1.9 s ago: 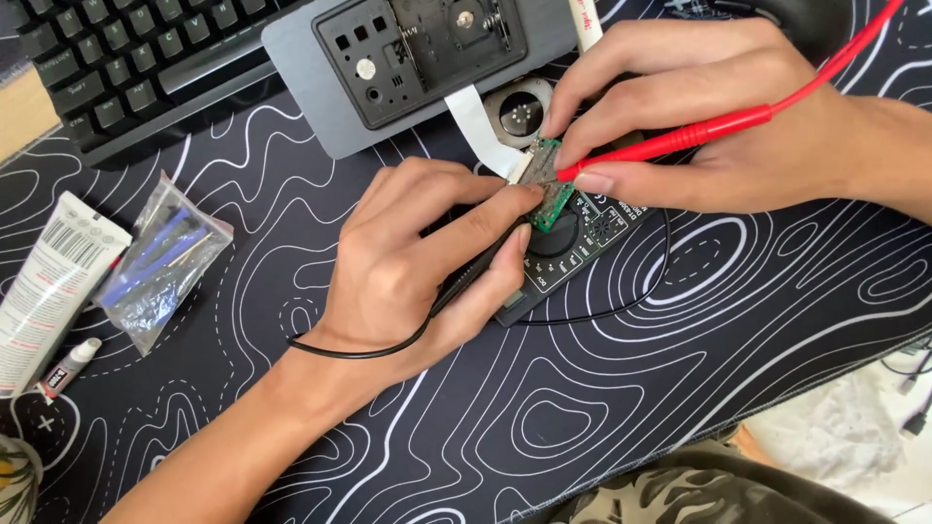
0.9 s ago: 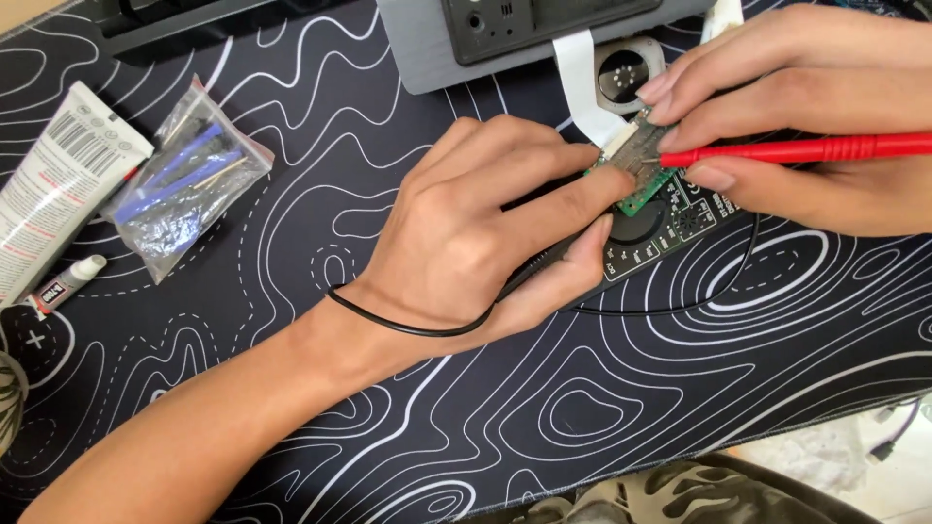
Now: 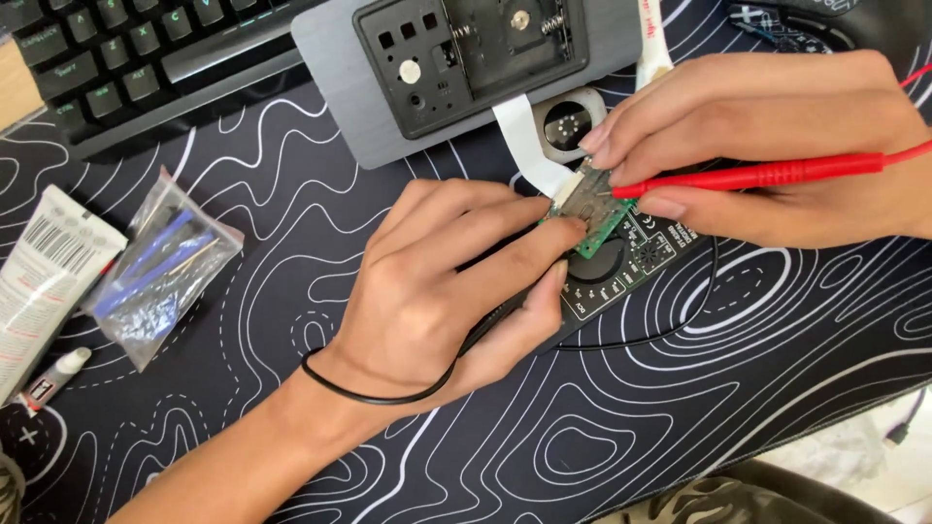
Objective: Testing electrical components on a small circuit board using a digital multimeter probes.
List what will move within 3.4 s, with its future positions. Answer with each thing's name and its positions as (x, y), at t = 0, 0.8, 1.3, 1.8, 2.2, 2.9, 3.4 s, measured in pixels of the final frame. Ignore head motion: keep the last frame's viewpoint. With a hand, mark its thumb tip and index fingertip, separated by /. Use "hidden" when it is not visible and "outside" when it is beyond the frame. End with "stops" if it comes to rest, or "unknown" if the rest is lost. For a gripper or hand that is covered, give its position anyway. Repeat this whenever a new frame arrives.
red multimeter probe: (747, 178) (768, 160) (762, 165) (749, 159) (753, 155) (745, 155) (743, 173)
right hand: (644, 198)/(619, 180) (675, 183)/(613, 125) (671, 182)/(620, 133) (640, 178)/(616, 155) (642, 174)/(619, 157) (641, 180)/(618, 162) (638, 186)/(614, 168)

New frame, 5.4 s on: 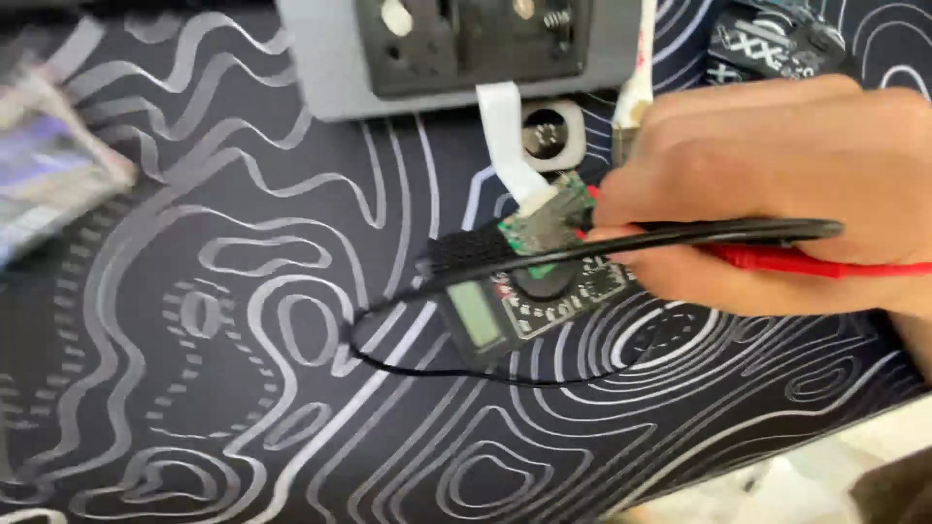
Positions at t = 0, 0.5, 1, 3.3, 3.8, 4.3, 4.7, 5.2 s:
red multimeter probe: hidden hidden (759, 251) hidden (742, 197) (750, 188) (741, 182) (676, 201)
black multimeter probe: hidden hidden (700, 224) (574, 215) (555, 209) (537, 213) (527, 219) (522, 218)
small green circuit board: hidden hidden (596, 217) (628, 240) (600, 234) (601, 232) (599, 227) (610, 231)

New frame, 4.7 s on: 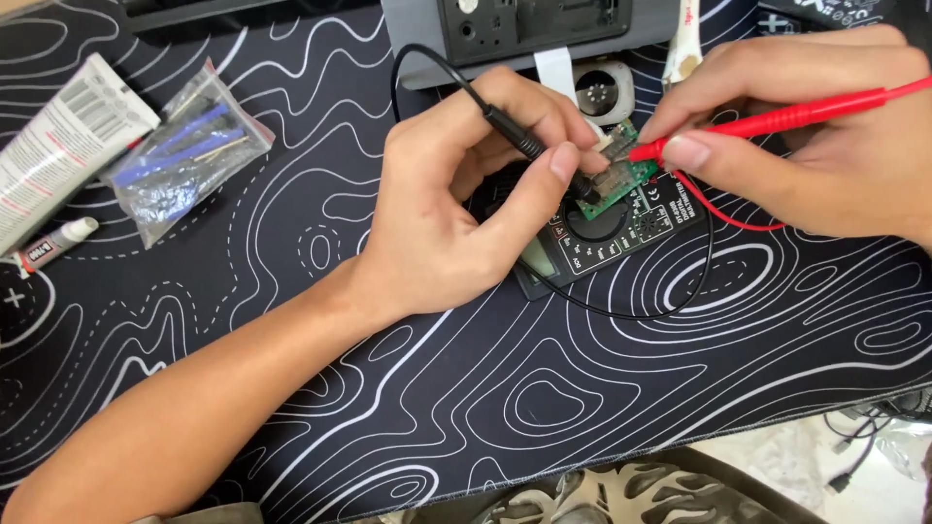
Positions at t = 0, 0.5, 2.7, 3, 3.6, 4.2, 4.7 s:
red multimeter probe: (757, 125) (690, 145) hidden (759, 134) (753, 140) (756, 158) (755, 140)
black multimeter probe: (539, 153) (536, 153) (526, 203) (526, 201) stops
left hand: (568, 148)/(559, 159) (559, 138)/(563, 148) (591, 209)/(585, 188) (592, 208)/(586, 186) (592, 205)/(589, 189) (598, 204)/(596, 177) (592, 201)/(598, 179)
right hand: (662, 139)/(649, 132) (616, 206)/(603, 134) unknown

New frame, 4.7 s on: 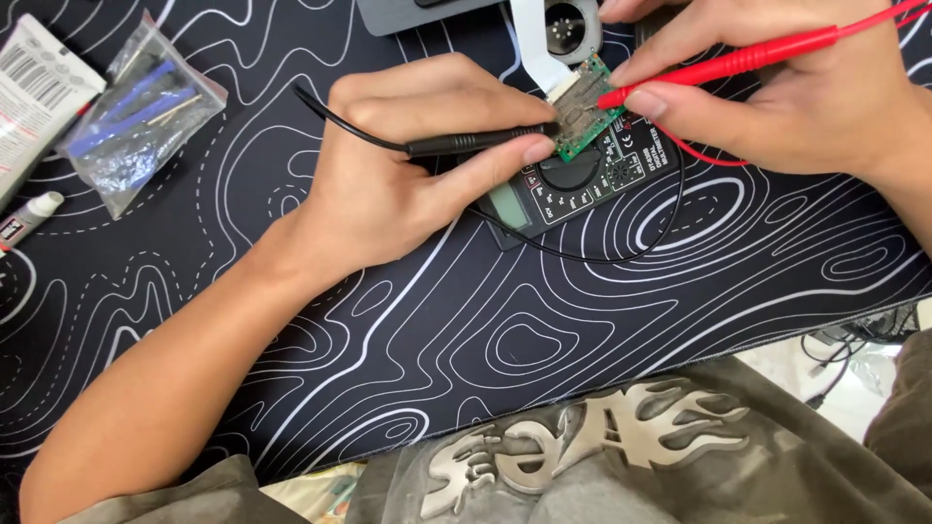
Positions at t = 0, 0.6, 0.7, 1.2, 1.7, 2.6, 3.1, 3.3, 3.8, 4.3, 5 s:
red multimeter probe: (718, 67) (723, 62) (721, 66) (716, 69) (722, 70) (713, 77) (716, 74) (713, 74) (713, 72) (712, 75) (712, 85)
black multimeter probe: (481, 140) (480, 139) (486, 143) (485, 142) (483, 139) (492, 139) (499, 140) (492, 136) (492, 138) (496, 138) (501, 147)
left hand: (547, 143)/(552, 119) (545, 134)/(558, 115) (548, 138)/(559, 111) (547, 140)/(564, 110) (548, 136)/(562, 108) (557, 134)/(573, 107) (561, 134)/(573, 98) stops
right hand: (632, 87)/(627, 73) (637, 86)/(640, 61) (633, 90)/(637, 63) (624, 104)/(637, 72) (628, 103)/(634, 76) (627, 109)/(625, 84) (626, 109)/(624, 81) (625, 106)/(624, 81) (627, 103)/(625, 78) (624, 106)/(625, 80) (624, 113)/(632, 84)

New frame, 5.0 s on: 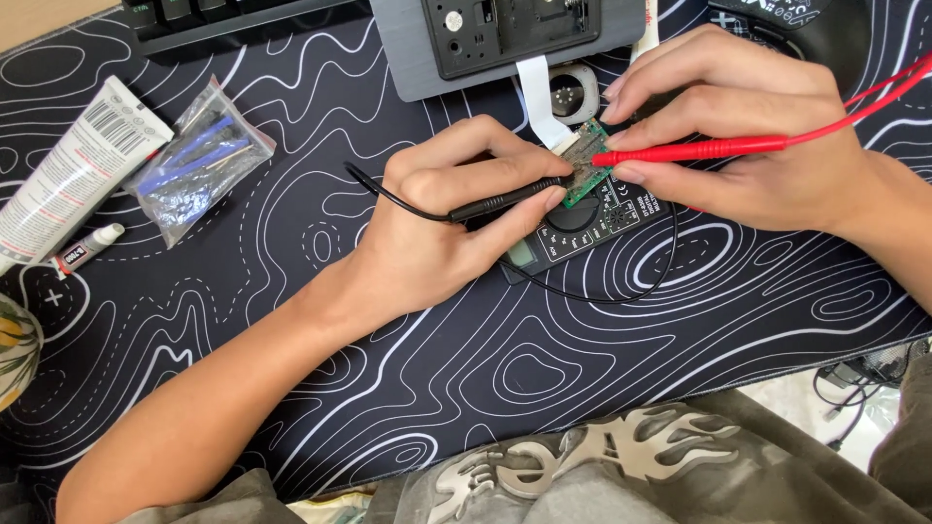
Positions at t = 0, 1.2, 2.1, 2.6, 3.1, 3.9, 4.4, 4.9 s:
red multimeter probe: (689, 150) (686, 155) (693, 148) (686, 164) (684, 166) (694, 151) (705, 140) (699, 139)
black multimeter probe: (508, 198) (507, 206) (512, 247) stops

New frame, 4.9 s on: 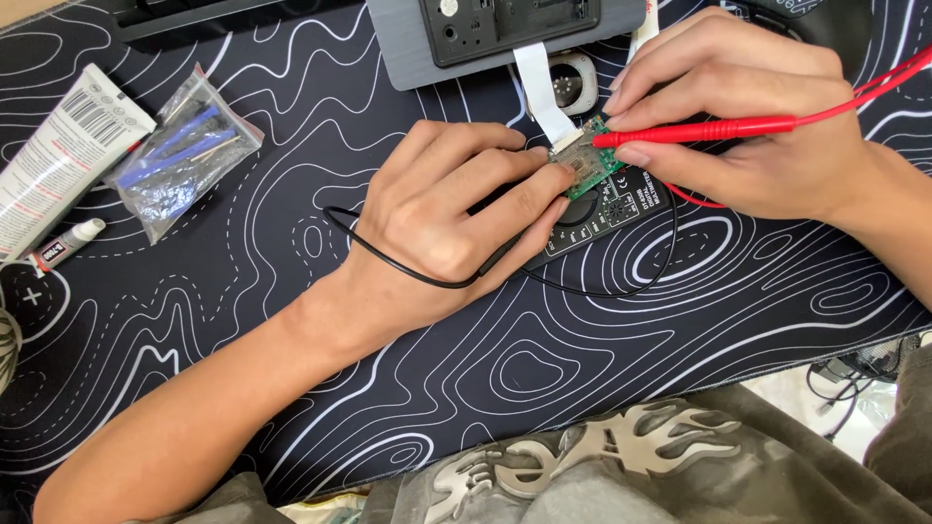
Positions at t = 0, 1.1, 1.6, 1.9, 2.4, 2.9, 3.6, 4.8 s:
black multimeter probe: (507, 245) (495, 259) (485, 239) (492, 229) (498, 220) (495, 216) stops
small green circuit board: (588, 157) (587, 177) (579, 168) stops
left hand: (563, 190)/(564, 169) (560, 199)/(563, 181) (547, 195)/(558, 174) (545, 197)/(556, 174) (552, 203)/(560, 175) (548, 199)/(563, 175) stops
right hand: (615, 146)/(619, 127) (615, 165)/(610, 145) (603, 157)/(602, 137) stops

